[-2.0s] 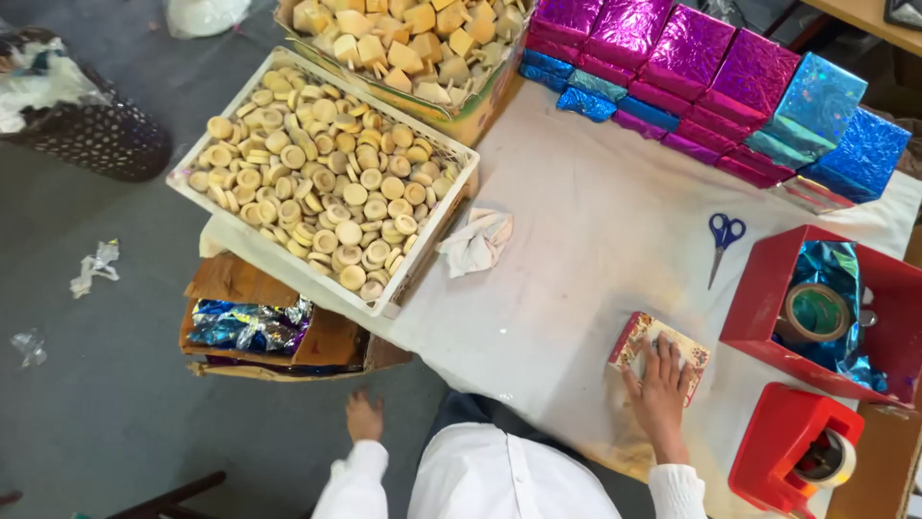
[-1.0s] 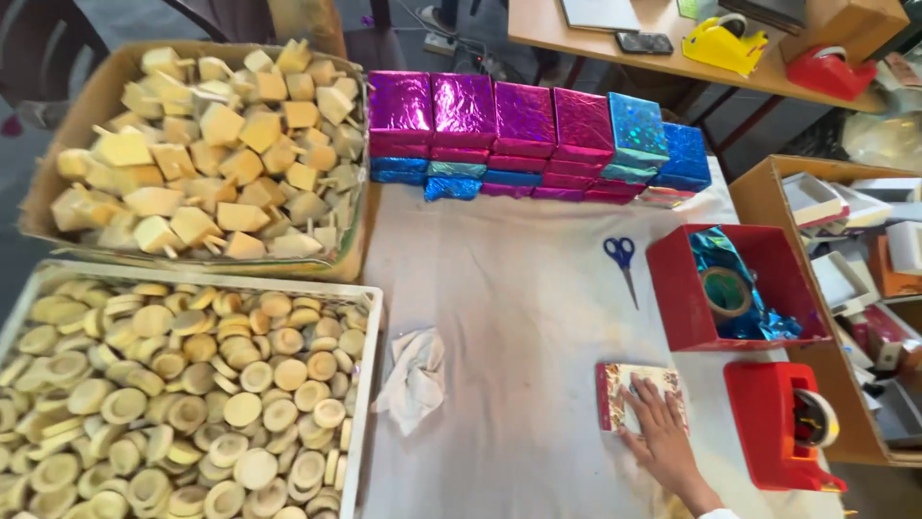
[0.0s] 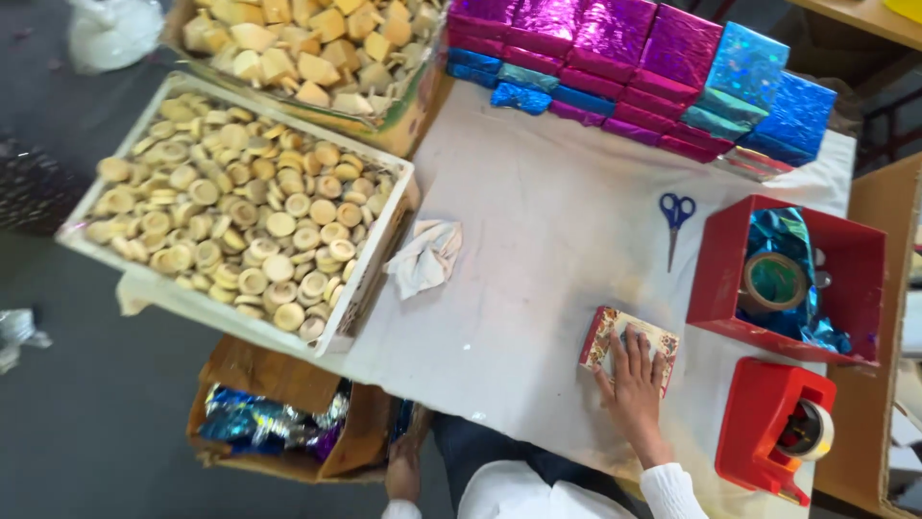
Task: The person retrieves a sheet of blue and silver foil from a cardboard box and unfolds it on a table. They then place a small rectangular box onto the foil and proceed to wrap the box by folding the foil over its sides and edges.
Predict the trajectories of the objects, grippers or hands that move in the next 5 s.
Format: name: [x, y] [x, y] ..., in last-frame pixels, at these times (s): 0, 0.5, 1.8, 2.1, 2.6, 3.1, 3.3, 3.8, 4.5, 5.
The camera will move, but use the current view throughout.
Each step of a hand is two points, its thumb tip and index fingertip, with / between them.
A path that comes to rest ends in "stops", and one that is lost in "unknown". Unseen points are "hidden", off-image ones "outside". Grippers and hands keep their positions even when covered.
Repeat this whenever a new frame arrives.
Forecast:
left hand: [414, 449]/[409, 438] [352, 414]/[336, 401] [413, 400]/[392, 394] [424, 408]/[401, 395] [337, 402]/[328, 389] [354, 384]/[343, 392] [349, 395]/[348, 394] [429, 415]/[426, 412] [327, 414]/[325, 407] [326, 409]/[322, 412]
right hand: [594, 370]/[615, 334] [591, 368]/[612, 333] [383, 435]/[381, 419] [389, 408]/[384, 395] [405, 395]/[393, 392] stops

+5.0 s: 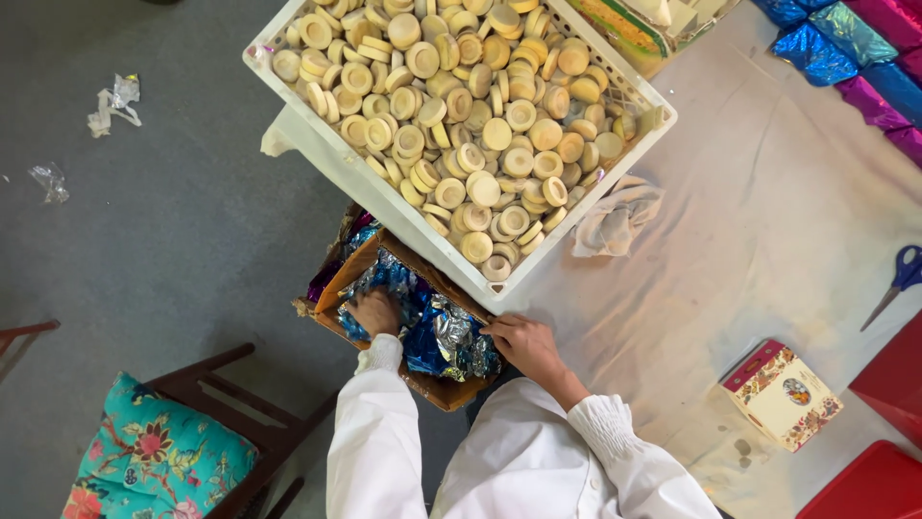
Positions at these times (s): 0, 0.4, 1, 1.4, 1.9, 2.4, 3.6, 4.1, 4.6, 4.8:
blue and silver foil sheet: hidden [402, 302] [437, 335] [460, 362] [455, 362] [462, 362] [422, 341] [450, 341] [452, 329] [459, 330]
crumpled blue foil scrap: hidden hidden hidden hidden hidden hidden [389, 366] [394, 350] [397, 312] [420, 337]
brown cardboard box of foil scraps: [403, 311] [404, 311] [401, 314] [396, 311] [396, 309] [392, 294] stops
left hand: [387, 294]/[382, 295] [395, 298]/[392, 303] [414, 337]/[417, 326] [469, 377]/[471, 355] [451, 346]/[428, 310] [407, 321]/[402, 317] [380, 316]/[396, 323] [362, 326]/[345, 317] [368, 347]/[379, 321] [395, 342]/[394, 324]
right hand: [494, 334]/[484, 330] [492, 333]/[482, 329] [469, 346]/[476, 329] [475, 341]/[486, 337] [481, 352]/[481, 328] [471, 378]/[453, 347] [444, 354]/[450, 312] [503, 332]/[484, 316] [516, 337]/[497, 319] [481, 341]/[496, 300]

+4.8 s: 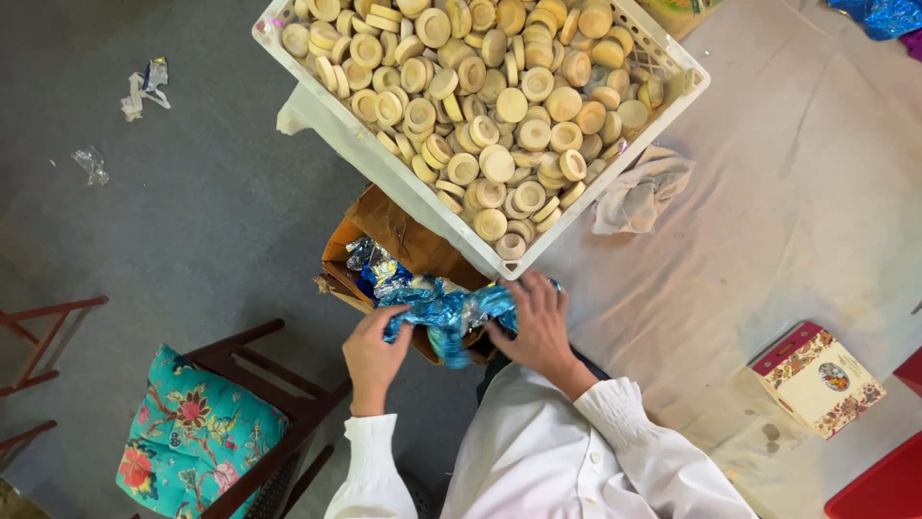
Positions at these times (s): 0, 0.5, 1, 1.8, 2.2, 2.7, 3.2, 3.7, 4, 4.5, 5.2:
blue and silver foil sheet: [468, 310] [499, 330] [526, 349] [534, 356] [553, 343] [554, 343] [588, 327] [616, 349] [630, 361] [627, 372] [629, 364]
crumpled blue foil scrap: [429, 317] [430, 360] [433, 376] [430, 367] [403, 313] [450, 306] [400, 318] [403, 308] [404, 302] [407, 291] [400, 300]
left hand: [404, 322]/[403, 304] [398, 306]/[392, 303] [432, 307]/[417, 309] [408, 292]/[393, 300] [335, 295]/[334, 303] [469, 337]/[448, 310] [411, 319]/[397, 306] [487, 280]/[484, 269] [478, 290]/[477, 281] [430, 308]/[418, 300] [442, 305]/[441, 296]
right hand: [491, 321]/[506, 279] [485, 343]/[487, 326] [487, 345]/[489, 332] [483, 370]/[477, 344] [524, 360]/[509, 346] [515, 346]/[505, 327] [590, 298]/[592, 286] [620, 328]/[623, 316] [637, 342]/[641, 331] stops

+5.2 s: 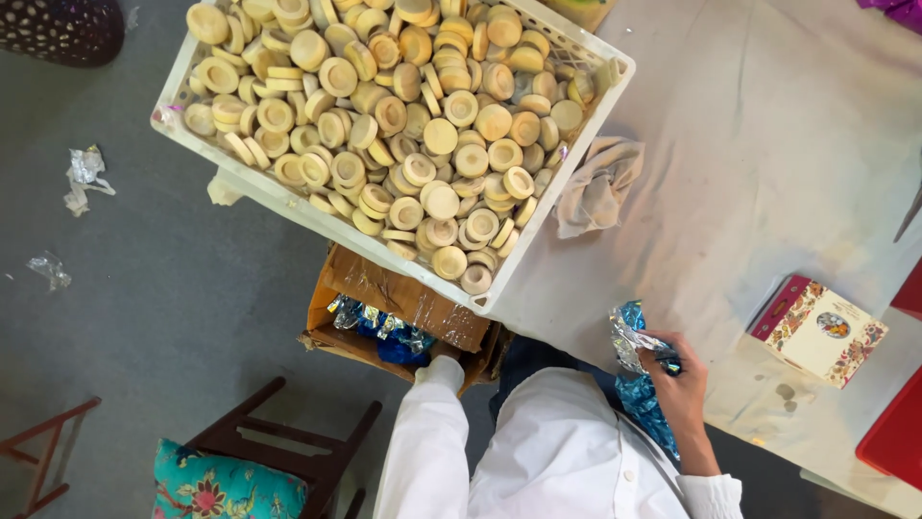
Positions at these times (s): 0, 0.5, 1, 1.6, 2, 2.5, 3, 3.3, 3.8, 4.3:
blue and silver foil sheet: [638, 372] [632, 377] [669, 370] [793, 382] [796, 396] [777, 354] [784, 334] [789, 318] [775, 310] [784, 311]
crumpled blue foil scrap: [403, 342] [409, 343] [402, 365] stops
left hand: [445, 337]/[442, 328] [424, 359]/[418, 353] [523, 384]/[506, 353] [813, 408]/[777, 375] [786, 387]/[777, 348] [752, 346]/[699, 297] [768, 434]/[791, 396] [715, 381]/[719, 373] [722, 369]/[729, 363] [735, 375]/[737, 350]
right hand: [641, 351]/[644, 334] [633, 352]/[636, 336] [694, 360]/[696, 344] [780, 432]/[809, 385] [827, 448]/[825, 421] [774, 434]/[778, 410] [775, 391]/[787, 371] [837, 405]/[846, 386] [732, 393]/[740, 377] [761, 392]/[769, 384]

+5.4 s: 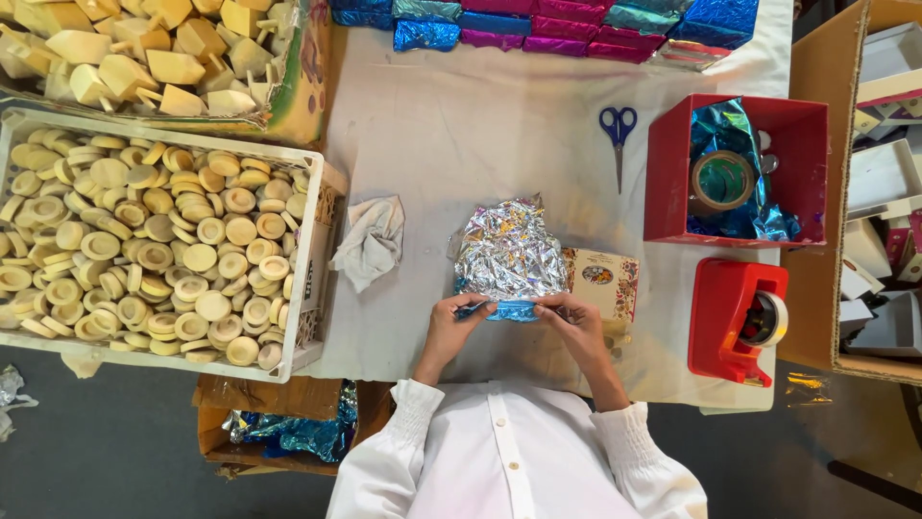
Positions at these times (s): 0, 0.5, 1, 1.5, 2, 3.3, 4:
blue and silver foil sheet: [509, 259] [512, 259] [516, 261] [549, 252] [538, 304] [538, 301] [510, 307]
left hand: [493, 309]/[490, 302] [519, 307]/[515, 302] [506, 321]/[519, 312] [469, 283]/[464, 272] [518, 293]/[528, 275] [490, 287]/[486, 281] [473, 276]/[489, 268]
right hand: [537, 313]/[532, 304] [530, 313]/[530, 304] [533, 312]/[526, 314] [534, 319]/[530, 310] [601, 263]/[627, 232] [624, 271]/[641, 261] [534, 305]/[529, 299]

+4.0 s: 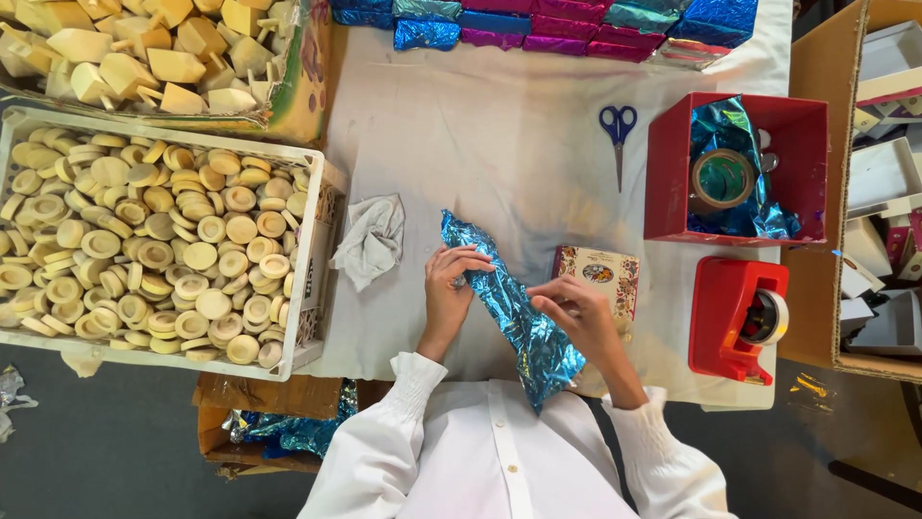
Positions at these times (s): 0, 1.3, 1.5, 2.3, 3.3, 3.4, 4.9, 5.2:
blue and silver foil sheet: [511, 307] [533, 275] [531, 272] [509, 281] [512, 278] [516, 281] [550, 235] [556, 244]
left hand: [474, 276]/[490, 268] [511, 293]/[484, 284] [512, 297]/[484, 287] [473, 284]/[455, 277] [478, 294]/[462, 282] [479, 297]/[465, 285] [472, 284]/[475, 282] [461, 280]/[466, 276]
right hand: [535, 305]/[531, 299] [544, 294]/[540, 291] [546, 295]/[542, 293] [593, 278]/[590, 275] [670, 263]/[668, 251] [605, 275]/[598, 258] [552, 304]/[591, 288] [522, 311]/[519, 302]

